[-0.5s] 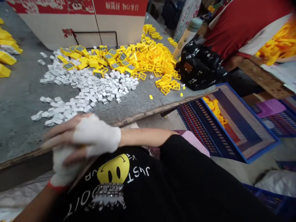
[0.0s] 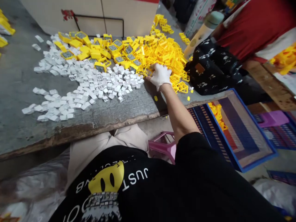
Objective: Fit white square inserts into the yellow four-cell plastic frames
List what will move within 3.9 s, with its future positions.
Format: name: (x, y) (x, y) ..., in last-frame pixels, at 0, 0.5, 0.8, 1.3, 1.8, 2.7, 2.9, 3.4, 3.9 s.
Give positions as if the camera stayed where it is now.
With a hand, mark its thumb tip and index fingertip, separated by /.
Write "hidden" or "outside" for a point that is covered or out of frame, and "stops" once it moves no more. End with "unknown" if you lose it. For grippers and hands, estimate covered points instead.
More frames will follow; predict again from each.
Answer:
yellow four-cell frame: (148, 73) (100, 126) (94, 124) (101, 122) (108, 119) (111, 128) (106, 125) (101, 124) (95, 130)
white square insert: hidden hidden hidden hidden (112, 121) (112, 130) (107, 128) (101, 130) (95, 132)
white square insert: (158, 76) (158, 76) (158, 76) (158, 76) (158, 74) (108, 125) (103, 123) (96, 126) (89, 128)
white square insert: hidden hidden hidden hidden hidden hidden hidden (104, 125) (90, 135)
right hand: (146, 79)/(148, 70) (113, 109)/(111, 104) (109, 102)/(108, 102) (111, 119)/(114, 118) (159, 77)/(157, 76) (117, 113)/(114, 114) (118, 97)/(117, 96) (107, 123)/(106, 123) (96, 103)/(92, 101)

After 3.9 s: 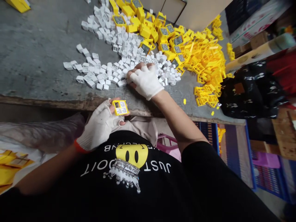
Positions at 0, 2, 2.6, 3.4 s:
yellow four-cell frame: (121, 108) (131, 111) (132, 101) (136, 107)
yellow box housing: hidden hidden (162, 95) (146, 105)
white square insert: (124, 110) (132, 116) (134, 105) hidden
white square insert: (123, 105) (135, 110) (136, 99) hidden
white square insert: (119, 111) (127, 112) (129, 104) hidden
white square insert: hidden (130, 107) (130, 98) hidden
left hand: (117, 104)/(115, 100) (134, 104)/(134, 107) (133, 96)/(131, 95) (137, 103)/(140, 96)
right hand: (128, 82)/(124, 78) (148, 76)/(137, 73) (165, 98)/(163, 96) (140, 115)/(137, 95)

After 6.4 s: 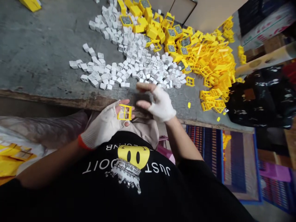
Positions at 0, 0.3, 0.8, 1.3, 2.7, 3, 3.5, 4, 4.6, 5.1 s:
yellow four-cell frame: hidden (113, 109) (126, 108) (127, 114) (131, 111) (138, 114) (133, 107) (135, 103) (133, 105) (128, 103)
white square insert: hidden hidden (136, 94) hidden (129, 107) (136, 111) (130, 104) (130, 103) (130, 102) (124, 100)
white square insert: hidden hidden hidden hidden (134, 107) (141, 111) (135, 103) (135, 102) (136, 102) (130, 100)
white square insert: hidden hidden hidden hidden hidden hidden (154, 94) (141, 110) (131, 109) (126, 107)
right hand: (129, 105)/(128, 88) (130, 90)/(125, 86) (139, 99)/(137, 90) (124, 113)/(120, 111) (135, 112)/(130, 109) (147, 112)/(143, 104) (149, 94)/(150, 90) (140, 116)/(137, 112) (149, 92)/(145, 90) (143, 88)/(143, 85)

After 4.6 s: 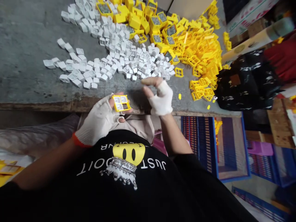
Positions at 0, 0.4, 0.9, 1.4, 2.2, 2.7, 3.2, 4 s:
yellow four-cell frame: (122, 103) (115, 102) (120, 100) (121, 98) (118, 90) (126, 106) (119, 104) (122, 107)
yellow box housing: hidden hidden hidden hidden (175, 48) (148, 93) (148, 93) (132, 103)
white square insert: (117, 101) (111, 99) hidden hidden (114, 87) (123, 103) (115, 101) hidden
white square insert: (123, 99) (117, 98) hidden hidden (119, 85) (128, 102) (120, 101) hidden
white square insert: (119, 107) (114, 106) hidden hidden (117, 94) (124, 109) (116, 108) hidden
white square insert: hidden hidden (123, 104) (123, 103) (123, 92) (129, 108) (122, 107) hidden
left hand: (118, 97)/(121, 96) (114, 94)/(114, 94) (121, 101)/(115, 92) (125, 99)/(116, 88) (120, 85)/(115, 83) (128, 100)/(124, 96) (116, 98)/(117, 96) (121, 100)/(125, 97)
right hand: (137, 88)/(134, 87) (132, 85)/(132, 81) (124, 102)/(120, 100) (118, 97)/(123, 99) (172, 51)/(170, 44) (154, 97)/(152, 87) (148, 96)/(147, 77) (128, 114)/(124, 93)

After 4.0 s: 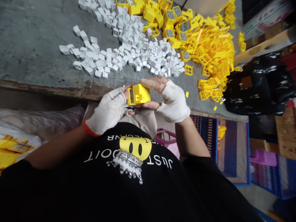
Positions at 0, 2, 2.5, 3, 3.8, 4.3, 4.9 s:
yellow four-cell frame: (189, 70) (189, 70) (187, 66) (132, 98) (134, 80) (133, 80) (126, 90)
right hand: (136, 104)/(133, 83) (72, 122)/(62, 117) (185, 73)/(187, 62) (145, 88)/(152, 67) (153, 79)/(150, 79) (147, 78)/(143, 78) (136, 77)/(135, 71)

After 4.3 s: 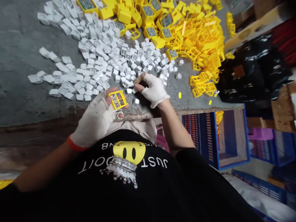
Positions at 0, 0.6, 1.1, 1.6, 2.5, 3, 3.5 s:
yellow four-cell frame: (118, 100) (112, 114) (110, 115) (125, 123) (118, 122) (121, 123) (124, 124)
white square insert: hidden hidden (119, 95) (129, 111) (121, 113) (123, 114) (126, 116)
white square insert: hidden hidden hidden hidden (136, 99) (125, 119) (120, 117)
left hand: (114, 95)/(117, 90) (110, 105)/(113, 100) (106, 104)/(111, 101) (123, 114)/(122, 109) (113, 108)/(115, 110) unknown
right hand: (135, 86)/(132, 86) (123, 88)/(122, 81) (109, 96)/(114, 92) (120, 114)/(128, 109) (136, 101)/(133, 93) (123, 126)/(121, 119) (129, 106)/(127, 101)

